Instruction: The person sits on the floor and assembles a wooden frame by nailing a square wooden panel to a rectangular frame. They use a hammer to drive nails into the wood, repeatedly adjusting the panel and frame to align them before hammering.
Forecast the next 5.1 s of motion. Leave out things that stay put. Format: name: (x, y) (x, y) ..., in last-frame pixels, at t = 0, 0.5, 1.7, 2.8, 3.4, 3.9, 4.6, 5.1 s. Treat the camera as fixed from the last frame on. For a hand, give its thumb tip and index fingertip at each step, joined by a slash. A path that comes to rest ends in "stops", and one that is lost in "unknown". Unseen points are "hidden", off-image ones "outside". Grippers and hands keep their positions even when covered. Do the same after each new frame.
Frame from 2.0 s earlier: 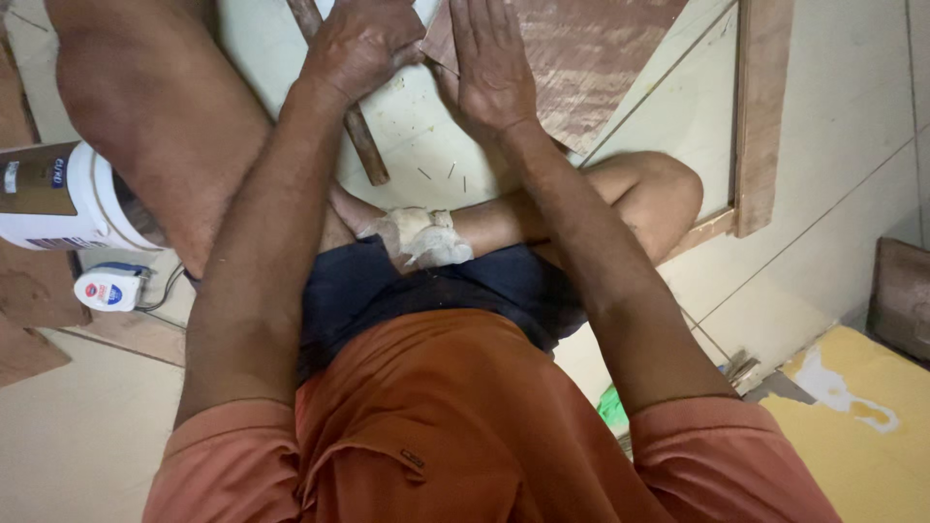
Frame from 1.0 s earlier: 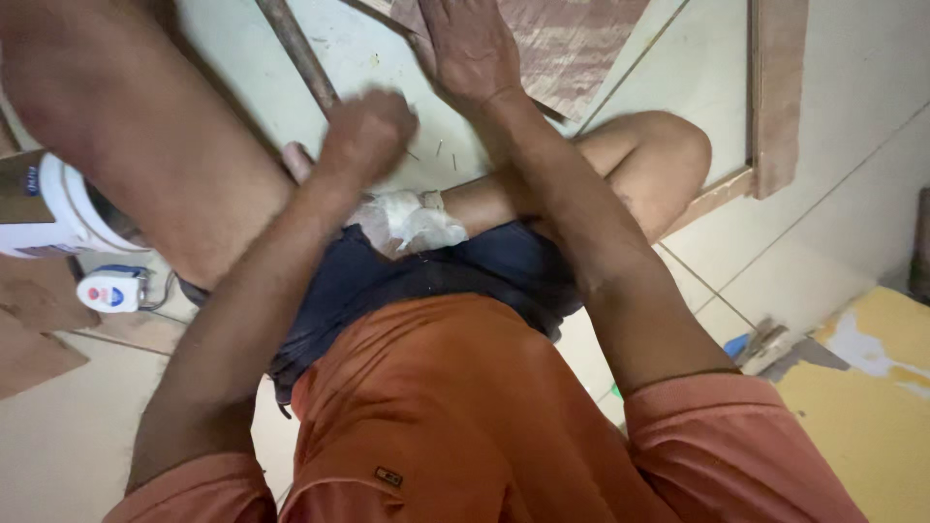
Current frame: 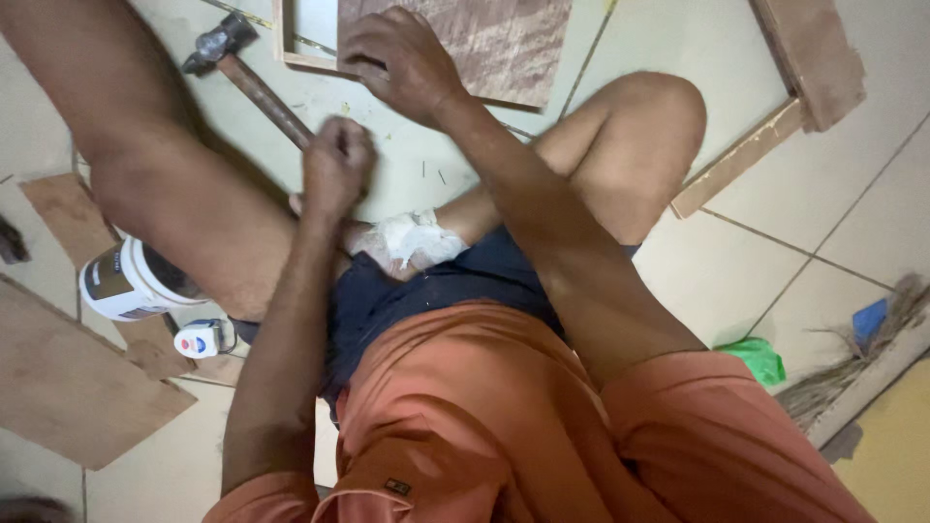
hammer with wooden handle: (269, 102) (269, 102) (269, 102) (275, 107) (326, 139) (329, 130) (312, 134) (326, 131)
small metal nail: (362, 129) (334, 97) (355, 57) (358, 62) (356, 62) hidden hidden hidden
left hand: (356, 133)/(357, 134) (322, 86)/(320, 75) (350, 63)/(346, 57) (319, 129)/(256, 102) (354, 185)/(336, 156) (354, 190)/(347, 146) (341, 180)/(343, 154) (352, 210)/(343, 158)
right hand: (355, 70)/(350, 55) (360, 63)/(353, 49) (369, 58)/(351, 34) (363, 59)/(359, 33) (361, 65)/(351, 18) (356, 63)/(351, 19) (379, 62)/(353, 7) (384, 61)/(365, 3)

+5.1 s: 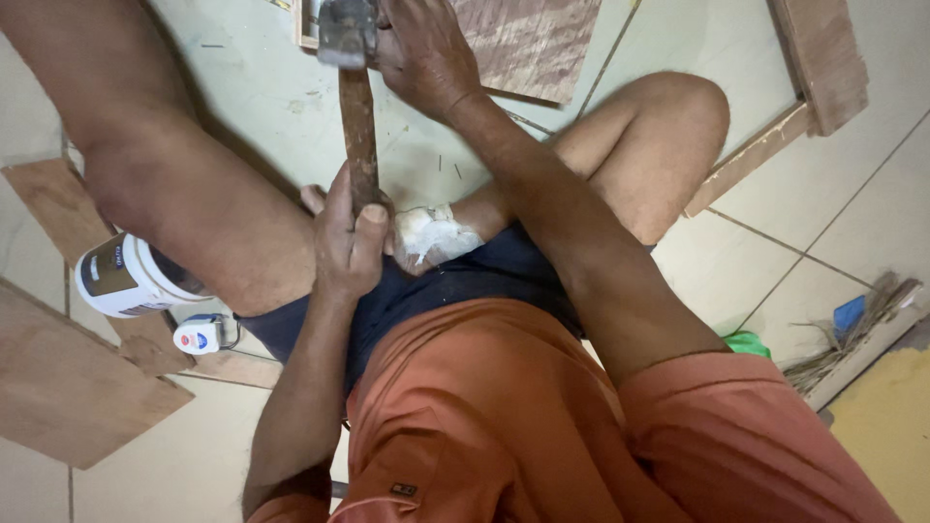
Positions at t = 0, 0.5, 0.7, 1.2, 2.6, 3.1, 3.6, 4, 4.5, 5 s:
hammer with wooden handle: (359, 123) (351, 150) (340, 122) (312, 110) (350, 190) (360, 145) (346, 154) (367, 179) stops
narrow plywood strip: (80, 240) (80, 240) (80, 240) (80, 240) (80, 240) (80, 240) (80, 240) (80, 240) (75, 227) outside
left hand: (374, 205)/(360, 150) (366, 215)/(357, 160) (351, 165)/(346, 138) (340, 189)/(332, 155) (372, 211)/(375, 205) (403, 169)/(405, 186) (396, 178)/(378, 155) (305, 250)/(294, 236) (164, 299)/(101, 308) (210, 63)/outside
right hand: (392, 48)/outside (385, 55)/outside (391, 41)/outside (385, 50)/outside (451, 133)/(447, 118) (458, 142)/(458, 126) (448, 136)/(446, 126) (445, 134)/(439, 125) (443, 154)/(435, 145) outside

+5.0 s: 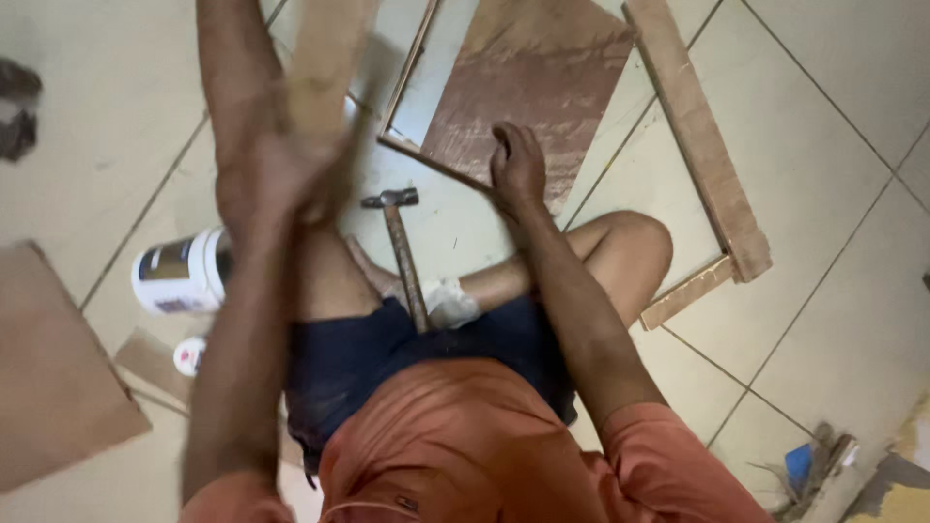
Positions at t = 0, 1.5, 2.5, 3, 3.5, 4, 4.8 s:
narrow plywood strip: (327, 65) (437, 76) (453, 54) (461, 58) (453, 61) (453, 70) (446, 57)
left hand: (329, 149)/(271, 95) (403, 69)/(404, 63) (432, 40)/(435, 32) outside outside outside (434, 77)/(409, 58)

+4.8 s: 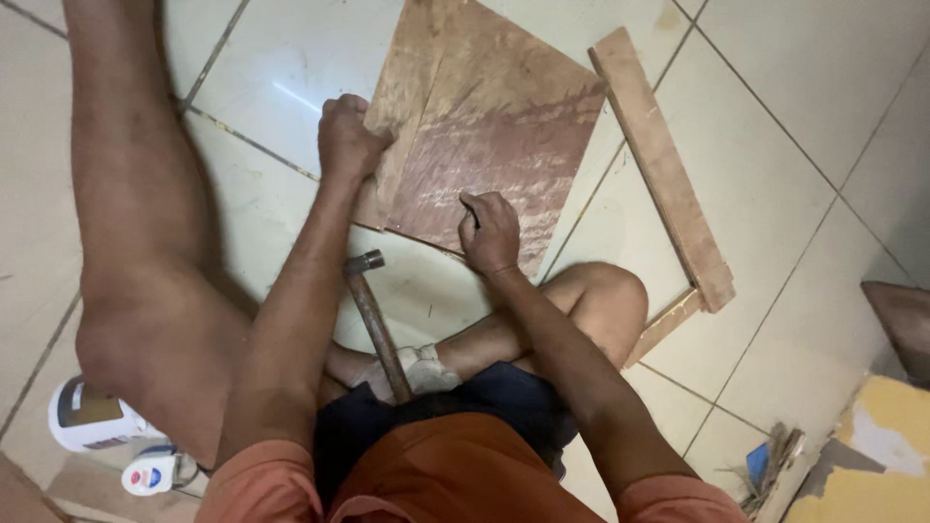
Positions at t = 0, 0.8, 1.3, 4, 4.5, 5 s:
narrow plywood strip: (404, 102) (398, 99) (388, 109) hidden hidden (380, 170)
left hand: (393, 129)/(363, 108) (393, 97)/(367, 68) (371, 88)/(366, 73) unknown
right hand: (469, 216)/(464, 196) (468, 217)/(463, 198) (468, 219)/(463, 199) (455, 237)/(448, 211) (456, 238)/(451, 214) (458, 229)/(453, 209)

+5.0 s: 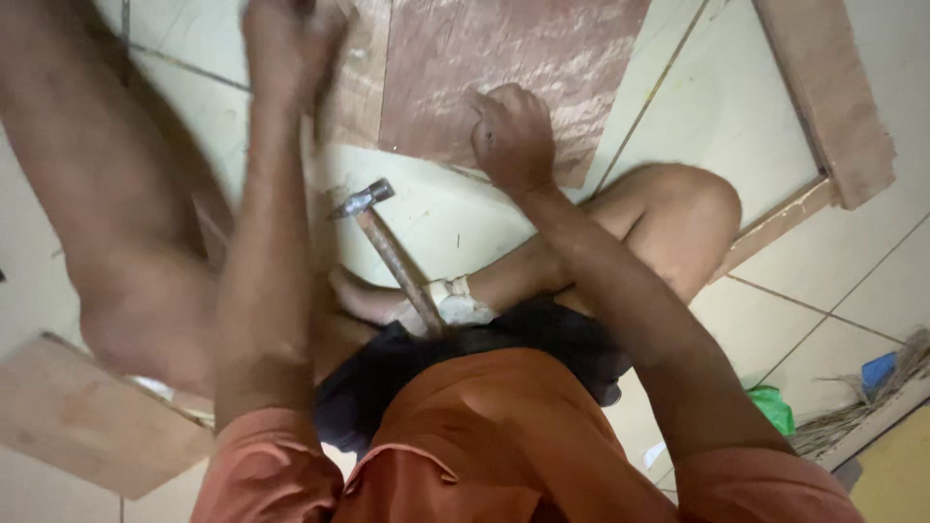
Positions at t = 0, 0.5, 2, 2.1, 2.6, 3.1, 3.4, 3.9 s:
hammer with wooden handle: (394, 259) (394, 259) (394, 259) (394, 259) (394, 259) (394, 259) (394, 259) (372, 249)
narrow plywood strip: (360, 61) (362, 57) (368, 35) (361, 39) (363, 44) (356, 55) (328, 84) (328, 84)
small metal nail: hidden hidden (388, 88) (378, 96) (371, 110) (365, 101) (356, 103) (347, 103)
left hand: (348, 8)/outside (371, 29)/outside (375, 67)/(371, 30) (377, 63)/(368, 24) (368, 71)/(363, 35) (361, 78)/(352, 48) (352, 190)/(328, 169) (402, 264)/(331, 224)
right hand: (485, 123)/(474, 97) (487, 108)/(477, 85) (399, 82)/(389, 81) (385, 89)/(377, 90) (378, 103)/(369, 102) (368, 105)/(352, 85) (359, 100)/(343, 85) (357, 106)/(332, 81)

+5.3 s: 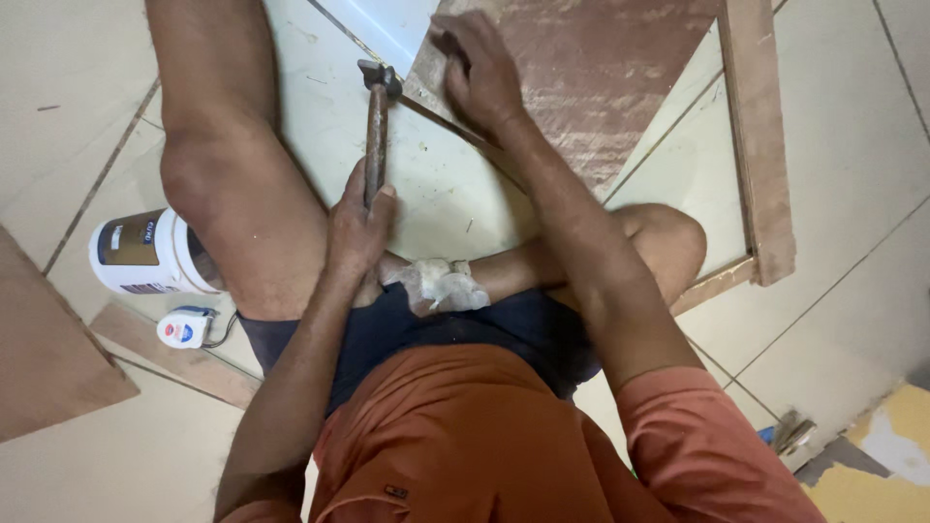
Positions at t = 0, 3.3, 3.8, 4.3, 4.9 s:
hammer with wooden handle: (376, 153) (386, 171) (353, 217) (382, 207) (384, 213)
left hand: (387, 190)/(370, 153) (393, 219)/(372, 182) (373, 262)/(363, 232) (400, 224)/(394, 235) (403, 226)/(397, 230)

